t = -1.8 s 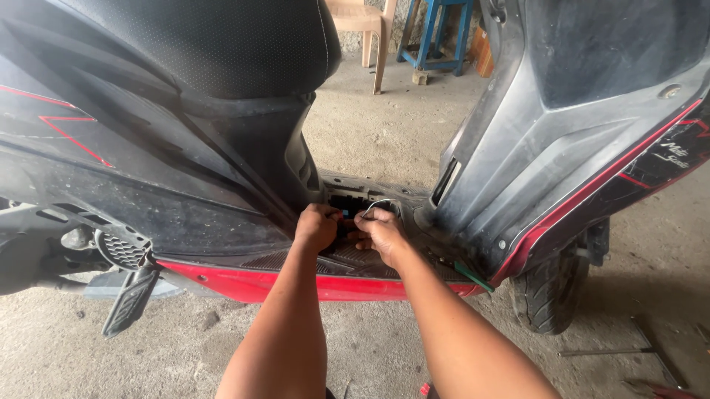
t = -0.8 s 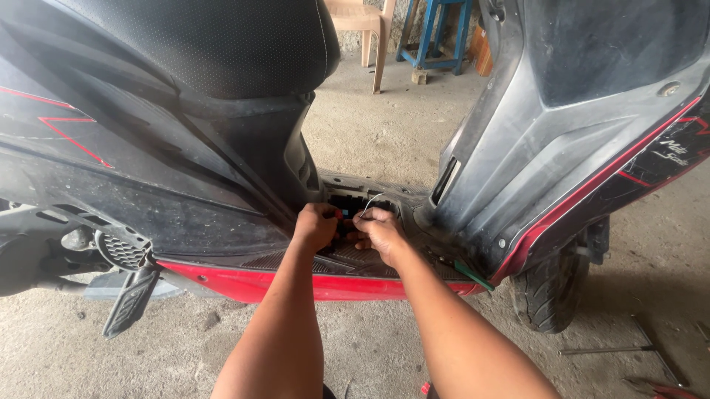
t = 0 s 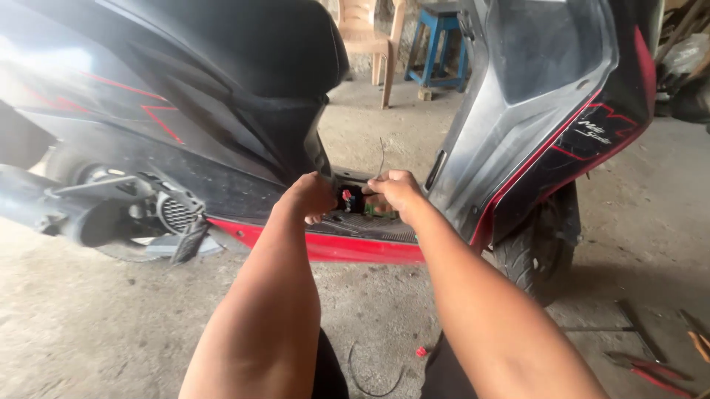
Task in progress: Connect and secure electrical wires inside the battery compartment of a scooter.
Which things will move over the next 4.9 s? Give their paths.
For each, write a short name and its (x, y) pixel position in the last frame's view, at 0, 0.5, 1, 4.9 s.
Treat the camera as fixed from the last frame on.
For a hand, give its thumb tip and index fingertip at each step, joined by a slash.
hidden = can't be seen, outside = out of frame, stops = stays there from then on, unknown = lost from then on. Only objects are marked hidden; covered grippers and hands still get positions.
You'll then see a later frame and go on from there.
thin white wire: (380, 166) (358, 172) (368, 173) (368, 194)
left hand: (330, 205)/(322, 215) (354, 179)/(335, 156) (352, 194)/(346, 200) unknown
right hand: (372, 182)/(372, 184) (370, 172)/(371, 174) (361, 188)/(363, 191) (382, 214)/(385, 212)

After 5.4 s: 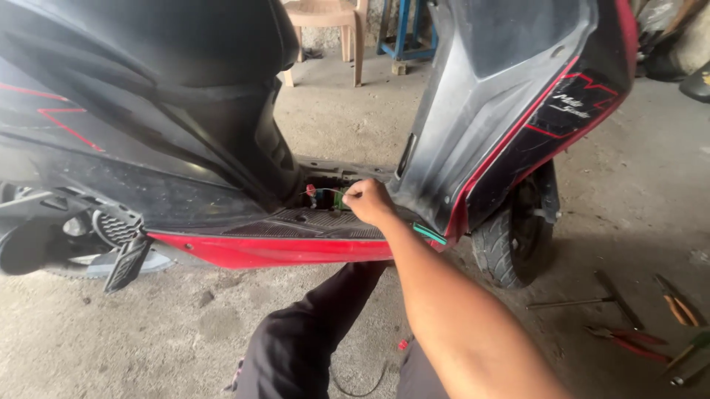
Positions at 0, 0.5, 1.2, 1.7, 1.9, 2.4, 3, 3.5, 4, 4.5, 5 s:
thin white wire: (333, 191) (338, 186) (351, 181) (354, 174) (351, 173) (351, 185) (344, 176) (351, 174) (358, 172) stops
red-capped battery terminal lead: (311, 190) (311, 190) (311, 190) (305, 185) (315, 185) (328, 196) (329, 197) (334, 199) (343, 193) stops
right hand: (345, 198)/(348, 197) (351, 194)/(355, 194) (355, 186)/(358, 186) (355, 183)/(356, 182) (351, 187)/(352, 186) (347, 192)/(349, 190) (343, 191)/(345, 190) (345, 190)/(347, 191) (353, 184)/(354, 184) stops

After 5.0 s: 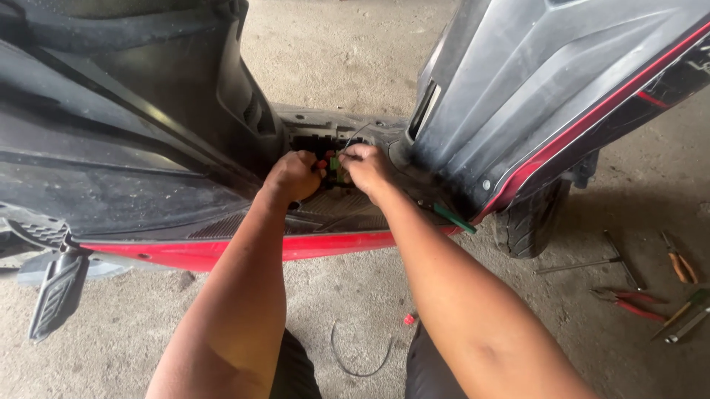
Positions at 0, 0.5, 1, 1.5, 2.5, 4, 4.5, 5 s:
left hand: (324, 175)/(317, 167) (322, 177)/(318, 164) (321, 177)/(318, 166) (321, 166)/(325, 146) (315, 164)/(322, 153) stops
right hand: (338, 159)/(338, 157) (340, 144)/(342, 144) (337, 148)/(332, 146) (340, 142)/(336, 142) (341, 143)/(339, 139) (329, 152)/(328, 148) stops

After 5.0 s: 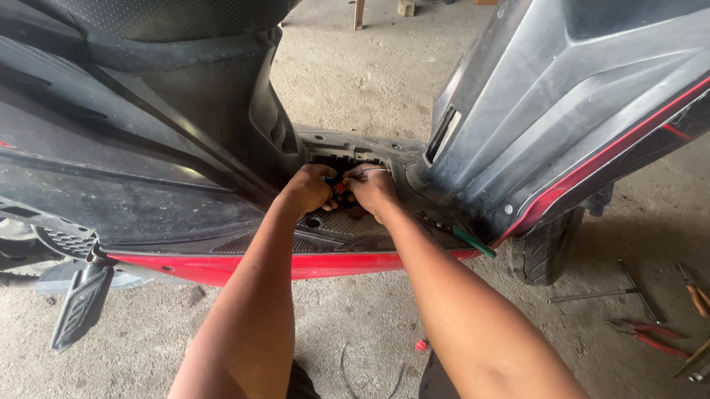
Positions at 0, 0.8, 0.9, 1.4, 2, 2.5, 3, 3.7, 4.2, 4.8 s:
thin white wire: (369, 170) (367, 171) (368, 171) (363, 171) (362, 168) (367, 173) (365, 171) (368, 167) (362, 167) (357, 157)
left hand: (329, 194)/(338, 176) (326, 194)/(338, 178) (327, 194)/(339, 180) (322, 191)/(330, 177) (321, 191)/(330, 175) (324, 195)/(334, 178) (327, 195)/(337, 177) (333, 198)/(338, 188) (332, 196)/(338, 179) (340, 182)/(338, 181)
right hand: (345, 181)/(344, 178) (343, 182)/(342, 178) (342, 183)/(342, 179) (336, 181)/(337, 179) (335, 181)/(336, 177) (340, 182)/(338, 178) (342, 182)/(342, 179) (352, 169)/(353, 165) (346, 171)/(347, 166) (346, 171)/(347, 167)

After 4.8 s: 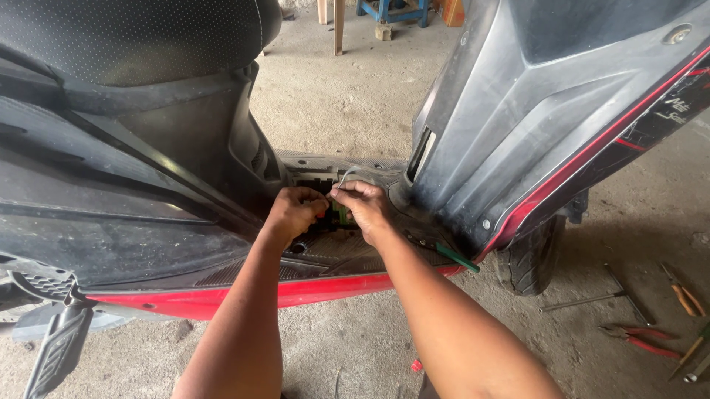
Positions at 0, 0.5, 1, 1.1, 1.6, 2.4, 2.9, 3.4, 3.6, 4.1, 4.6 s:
thin white wire: (343, 180) (335, 193) (334, 196) (333, 196) (340, 184) (345, 187) (353, 179) (347, 183) stops
left hand: (327, 205)/(326, 204) (327, 205)/(327, 204) (326, 205)/(327, 205) (327, 204)/(327, 205) (317, 205)/(320, 202) (307, 198)/(314, 208) (325, 217)/(328, 208) (325, 219)/(328, 208) stops

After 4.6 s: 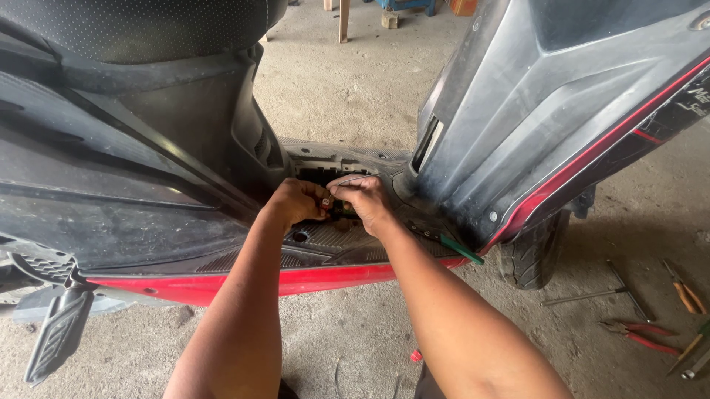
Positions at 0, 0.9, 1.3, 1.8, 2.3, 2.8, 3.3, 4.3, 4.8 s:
left hand: (326, 215)/(329, 201) (326, 215)/(328, 201) (326, 214)/(328, 200) (326, 213)/(328, 199) (326, 213)/(328, 199) (326, 213)/(328, 198) (325, 208)/(328, 197) (323, 209)/(327, 198) (322, 197)/(329, 195)

